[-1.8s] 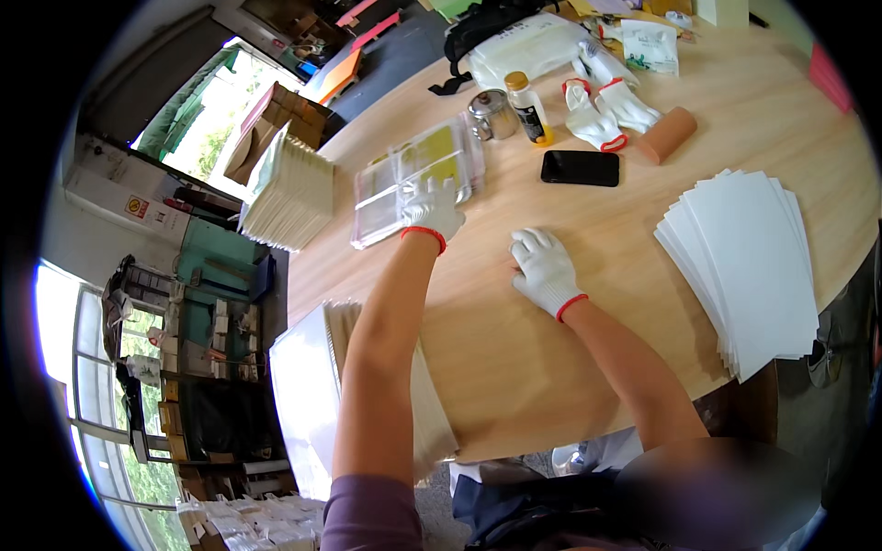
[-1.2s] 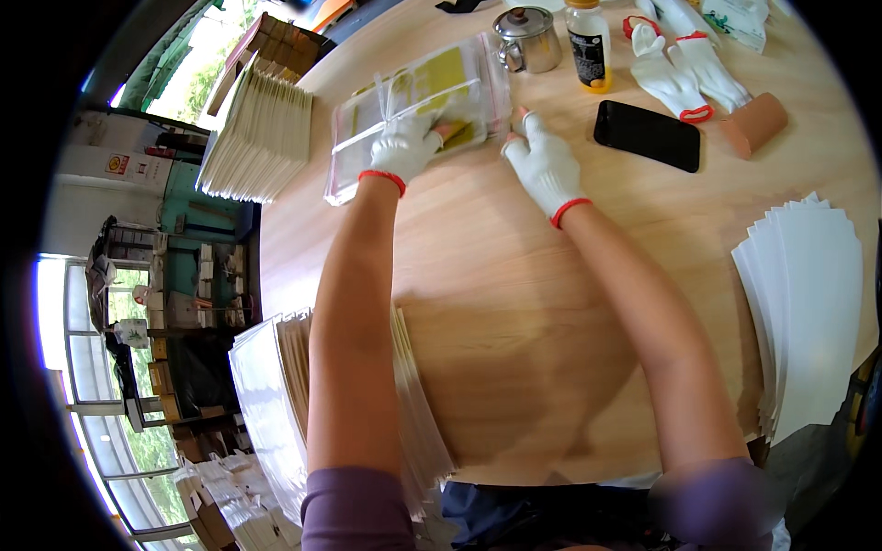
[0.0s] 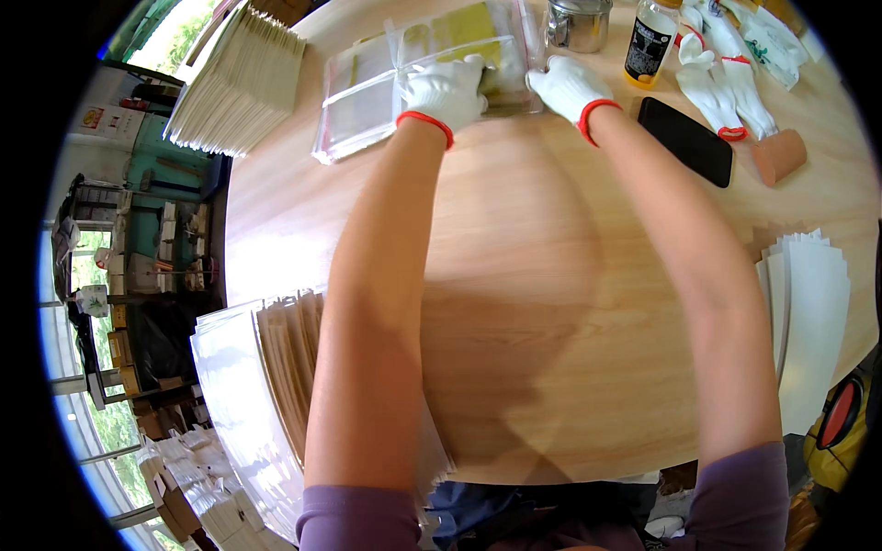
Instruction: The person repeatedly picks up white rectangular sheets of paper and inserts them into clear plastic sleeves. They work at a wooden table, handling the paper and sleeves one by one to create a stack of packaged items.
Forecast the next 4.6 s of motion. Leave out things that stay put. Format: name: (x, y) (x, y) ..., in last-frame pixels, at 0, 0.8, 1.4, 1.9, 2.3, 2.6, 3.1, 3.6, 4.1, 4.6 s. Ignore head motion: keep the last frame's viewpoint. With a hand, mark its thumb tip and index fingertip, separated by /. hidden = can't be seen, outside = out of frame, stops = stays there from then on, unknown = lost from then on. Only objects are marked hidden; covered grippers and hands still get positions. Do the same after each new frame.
tied bundle of plastic sleeves: (418, 79) (394, 74) (382, 47) (416, 85) (451, 101) stops
loose stack of clear plastic sleeves: hidden (471, 81) (447, 81) (596, 225) (662, 441) (658, 549) (610, 517) outside (664, 550) outside
left hand: (476, 95)/(464, 72) (417, 57)/(414, 64) (385, 41)/(377, 39) (475, 64)/(464, 31) (567, 142)/(511, 95) (553, 409)/(526, 374) (574, 403)/(584, 397) (536, 415)/(537, 381) (594, 389)/(559, 339) (595, 396)/(594, 375)
right hand: (528, 74)/(550, 79) (526, 51)/(519, 58) (490, 102)/(494, 96) (607, 261)/(606, 238) (670, 379)/(664, 361) (673, 415)/(672, 394) (627, 534)/(644, 516) (683, 407)/(692, 379) (709, 382)/(717, 349) (729, 420)/(743, 384)

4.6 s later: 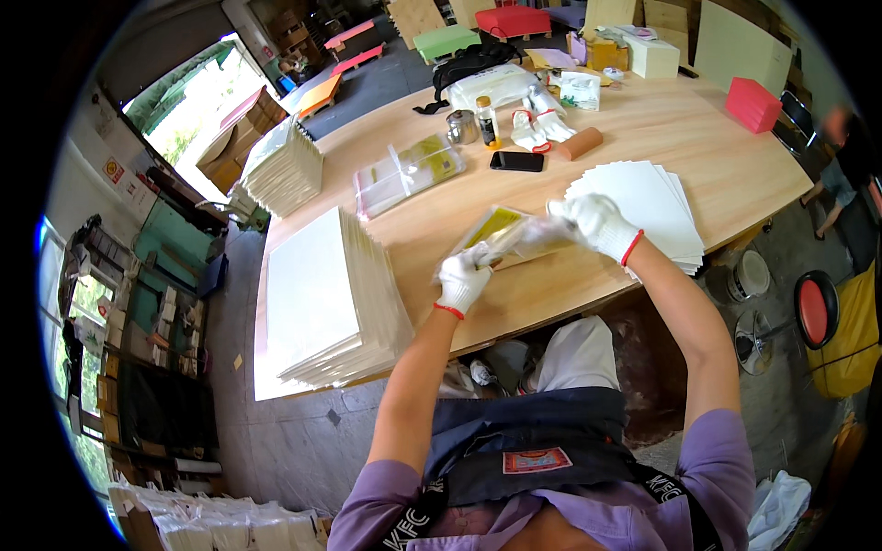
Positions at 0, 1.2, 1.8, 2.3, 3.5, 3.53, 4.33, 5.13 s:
loose stack of clear plastic sleeves: (513, 234) (494, 246) stops
white paper sheet: (648, 209) (648, 209) (655, 217) (662, 202) (567, 323) (568, 323) (563, 325) (477, 271)
clear plastic sleeve: hidden hidden (499, 253) (501, 251) (488, 250) (488, 251) (496, 258) (477, 271)
left hand: (492, 261)/(487, 250) (490, 310)/(488, 296) (472, 304)/(478, 295) (474, 305)/(478, 292) (465, 308)/(476, 293) (466, 309)/(476, 295) (518, 330)/(532, 324) (507, 353)/(513, 343)
right hand: (560, 226)/(552, 206) (548, 264)/(547, 256) (658, 267)/(655, 273) (688, 230)/(686, 234) (615, 373)/(611, 358) (616, 375)/(611, 359) (576, 400)/(575, 394) (526, 332)/(516, 318)

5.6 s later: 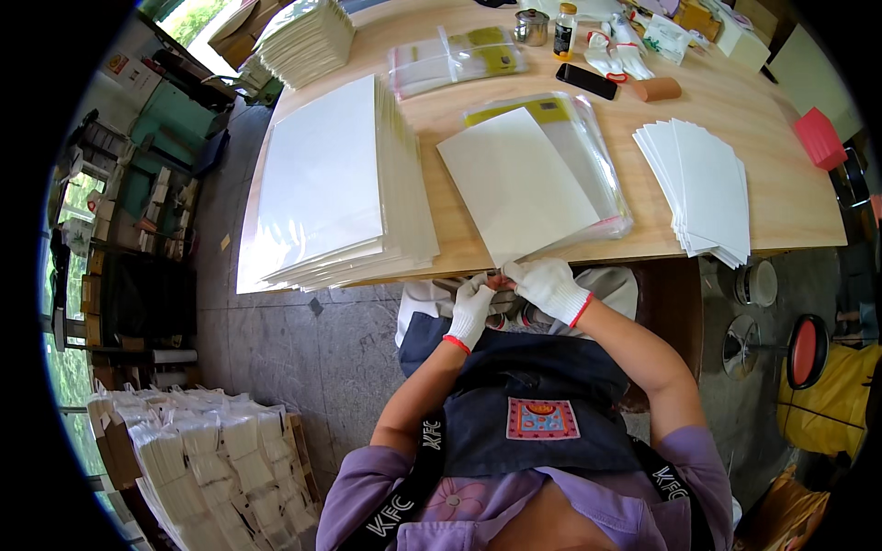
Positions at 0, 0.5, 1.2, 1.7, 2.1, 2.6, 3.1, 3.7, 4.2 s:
white paper sheet: (518, 185) (515, 196) (505, 207) (458, 202) (328, 174) stops
white paper sheet: (710, 187) (710, 187) (710, 187) (710, 187) (710, 187) (710, 187) (709, 191) (704, 214) (609, 292)
clear plastic sleeve: (518, 185) (515, 196) (505, 207) (458, 202) (328, 174) stops
left hand: (494, 278)/(499, 280) (485, 294)/(485, 293) (464, 283)/(457, 274) (407, 301)/(399, 275) (263, 278)/(253, 250) (422, 323)/(422, 308) (528, 230)/(530, 214) (496, 215)/(505, 201) (490, 220)/(504, 207)
right hand: (516, 282)/(515, 273) (678, 301)/(677, 297) (575, 246)/(583, 239) (549, 249)/(546, 261) (391, 209)/(399, 221) (689, 235)/(700, 229) (686, 247)/(695, 244) (724, 258)/(722, 256) (676, 327)/(661, 316)

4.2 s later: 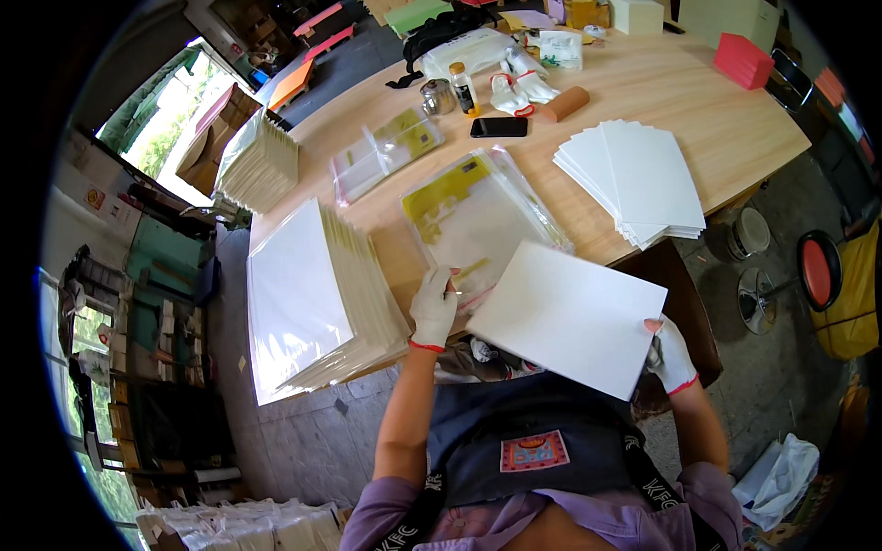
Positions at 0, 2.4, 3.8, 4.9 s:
white paper sheet: (572, 317) (488, 257) (294, 295) (292, 297)
clear plastic sleeve: (478, 227) (487, 257) (294, 295) (292, 297)
left hand: (447, 290)/(455, 275) (469, 351)/(466, 342) (270, 389)/(261, 376) (472, 284)/(478, 270)
right hand: (649, 323)/(634, 318) (666, 336)/(667, 331) (363, 301)/(382, 322) (696, 221)/(695, 217)

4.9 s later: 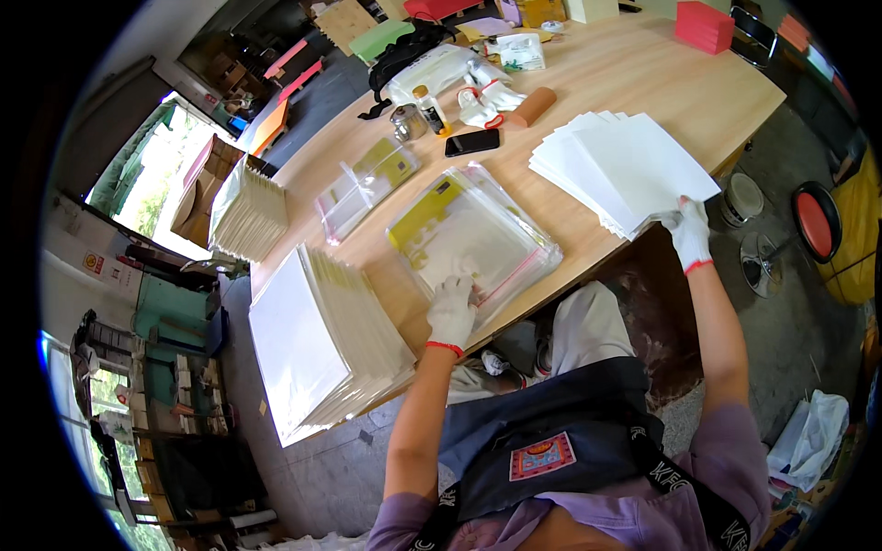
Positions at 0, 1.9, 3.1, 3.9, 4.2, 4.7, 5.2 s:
white paper sheet: (645, 168) (499, 278) (476, 279) (465, 295) (332, 330) (297, 341) (297, 341)
clear plastic sleeve: (469, 244) (487, 264) (477, 278) (465, 295) (333, 330) (297, 341) (297, 341)
left hand: (470, 302)/(473, 288) (545, 339)/(544, 329) (467, 378)/(465, 369) (454, 368)/(444, 355) (321, 435)/(310, 417) (334, 440)/(325, 433) (481, 332)/(478, 318)
right hand: (683, 200)/(682, 196) (566, 316)/(553, 313) (684, 304)/(685, 303) (550, 309)/(558, 314) (439, 328)/(451, 339) (461, 287)/(461, 298) (650, 206)/(651, 214)

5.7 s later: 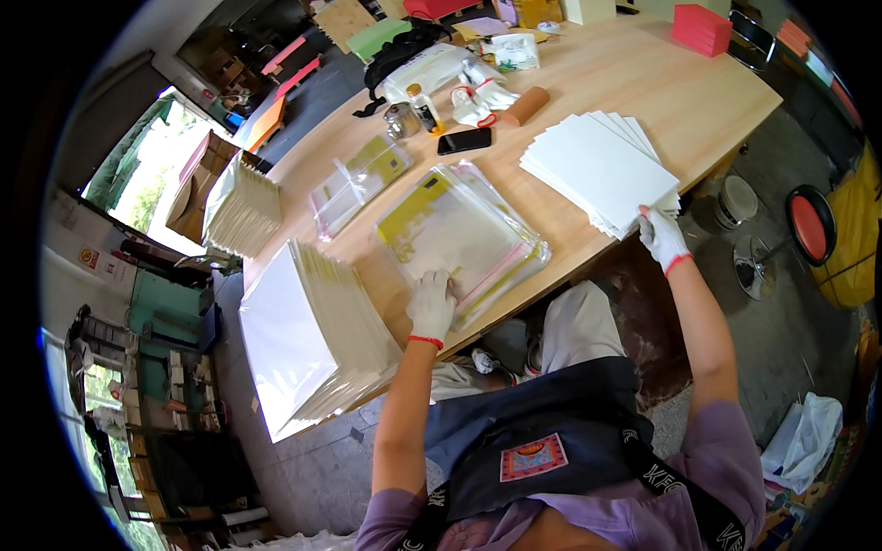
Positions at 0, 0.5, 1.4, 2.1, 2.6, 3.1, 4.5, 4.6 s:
white paper sheet: (606, 171) (573, 267) (529, 301) (472, 256) (471, 256) (474, 273) (282, 340) (282, 340)
clear plastic sleeve: (456, 244) (438, 242) (445, 241) (473, 255) (471, 256) (475, 273) (282, 340) (282, 340)
left hand: (446, 297)/(448, 281) (429, 301)/(430, 287) (454, 305)/(433, 288) (508, 337)/(511, 323) (468, 346)/(475, 346) (458, 366)/(458, 363) (286, 426)/(268, 418) (291, 430)/(273, 424)
right hand: (642, 207)/(643, 212) (656, 271)/(642, 261) (597, 330)/(593, 332) (533, 307)/(518, 302) (485, 347)/(483, 341) (663, 310)/(669, 303) (366, 317)/(379, 331) (381, 309)/(389, 326)

